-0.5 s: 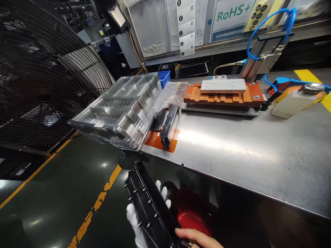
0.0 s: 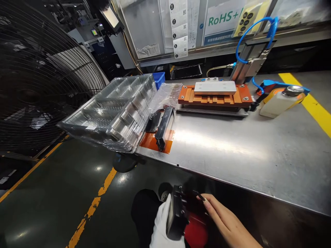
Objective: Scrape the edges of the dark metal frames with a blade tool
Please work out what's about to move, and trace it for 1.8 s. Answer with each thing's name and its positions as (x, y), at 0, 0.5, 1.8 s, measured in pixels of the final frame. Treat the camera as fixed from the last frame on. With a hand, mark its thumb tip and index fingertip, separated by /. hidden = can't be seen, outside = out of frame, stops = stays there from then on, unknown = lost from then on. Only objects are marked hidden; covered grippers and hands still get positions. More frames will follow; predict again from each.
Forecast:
long dark metal frame: (179, 214) (185, 226) (184, 222)
small metal blade tool: (202, 198) (204, 214) hidden
left hand: (176, 227)/(169, 197) (166, 226)/(170, 208) (169, 224)/(172, 203)
right hand: (204, 204)/(197, 202) (195, 215)/(210, 222) (197, 211)/(200, 222)

